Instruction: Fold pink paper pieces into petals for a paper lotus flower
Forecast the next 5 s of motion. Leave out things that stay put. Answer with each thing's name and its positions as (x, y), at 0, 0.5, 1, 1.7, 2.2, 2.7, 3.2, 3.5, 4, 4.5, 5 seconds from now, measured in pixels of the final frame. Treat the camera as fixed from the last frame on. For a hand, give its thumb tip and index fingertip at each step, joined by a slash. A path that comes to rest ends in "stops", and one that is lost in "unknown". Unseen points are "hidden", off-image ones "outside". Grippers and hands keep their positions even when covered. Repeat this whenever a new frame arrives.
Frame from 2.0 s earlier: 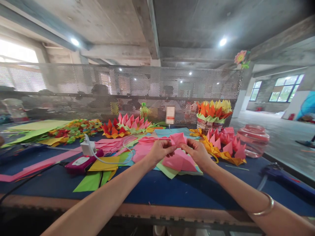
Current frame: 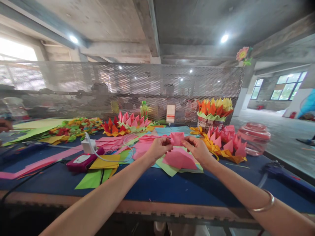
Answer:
pink folded paper petal: (177, 139) (175, 144) (175, 143) (175, 143) (175, 146) (175, 145) (176, 144) (177, 144) (175, 143) (176, 140) (178, 141)
left hand: (174, 147)/(173, 146) (174, 138)/(172, 144) (170, 134)/(169, 144) (169, 133)/(167, 139) (175, 139)/(175, 145) (178, 145)/(173, 150) (175, 141)/(174, 145) (175, 143)/(175, 143) (174, 140)/(172, 142) (172, 139)/(173, 140) (174, 142)/(175, 140)
right hand: (183, 140)/(183, 145) (179, 144)/(180, 148) (180, 143)/(179, 146) (182, 142)/(179, 145) (181, 144)/(176, 144) (182, 143)/(178, 140) (183, 142)/(179, 141) (183, 142)/(179, 142) stops

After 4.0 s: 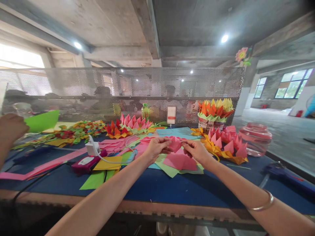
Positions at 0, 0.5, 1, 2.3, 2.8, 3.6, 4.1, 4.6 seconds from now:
left hand: (174, 141)/(173, 143) (172, 141)/(173, 141) (174, 143)/(176, 142) (178, 147)/(174, 141) (177, 147)/(175, 142) (179, 148)/(175, 152) (177, 153)/(177, 154) (173, 151)/(173, 152)
right hand: (182, 143)/(179, 145) (182, 141)/(180, 144) (182, 143)/(181, 145) (180, 144)/(183, 148) (180, 143)/(184, 146) (178, 149)/(179, 141) (178, 152)/(179, 144) (181, 151)/(176, 144)

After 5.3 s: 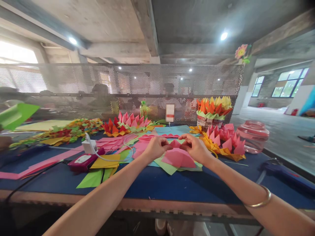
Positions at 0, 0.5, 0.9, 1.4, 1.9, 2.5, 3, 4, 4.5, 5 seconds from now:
left hand: (173, 147)/(168, 149) (172, 145)/(173, 145) (175, 145)/(173, 146) stops
right hand: (181, 147)/(179, 141) (182, 145)/(179, 140) (179, 146)/(178, 141) (178, 146)/(178, 142) (178, 145)/(178, 143) (179, 146)/(178, 144) (179, 146)/(177, 145) (179, 146)/(174, 143) stops

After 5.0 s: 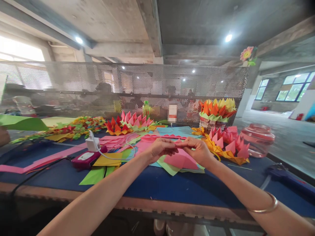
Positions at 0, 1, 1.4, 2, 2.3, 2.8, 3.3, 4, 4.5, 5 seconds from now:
left hand: (178, 145)/(178, 148) (180, 144)/(178, 150) (180, 144)/(178, 151) (180, 145)/(178, 149) (181, 146)/(178, 149) (180, 150)/(177, 150) (179, 152)/(175, 153) (182, 148)/(178, 149) (180, 146)/(176, 148) (179, 145)/(177, 147)
right hand: (183, 147)/(177, 145) (180, 145)/(180, 151) (180, 146)/(181, 151) (179, 147)/(180, 151) (179, 148)/(177, 150) (179, 147)/(180, 150) stops

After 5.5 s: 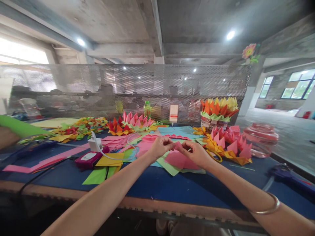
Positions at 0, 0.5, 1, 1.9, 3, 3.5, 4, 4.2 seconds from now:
left hand: (178, 145)/(174, 148) (181, 151)/(176, 152) (179, 151)/(176, 153) (177, 144)/(176, 148) (176, 145)/(174, 148) (174, 145)/(173, 148) (174, 145)/(174, 147) (179, 147)/(178, 147)

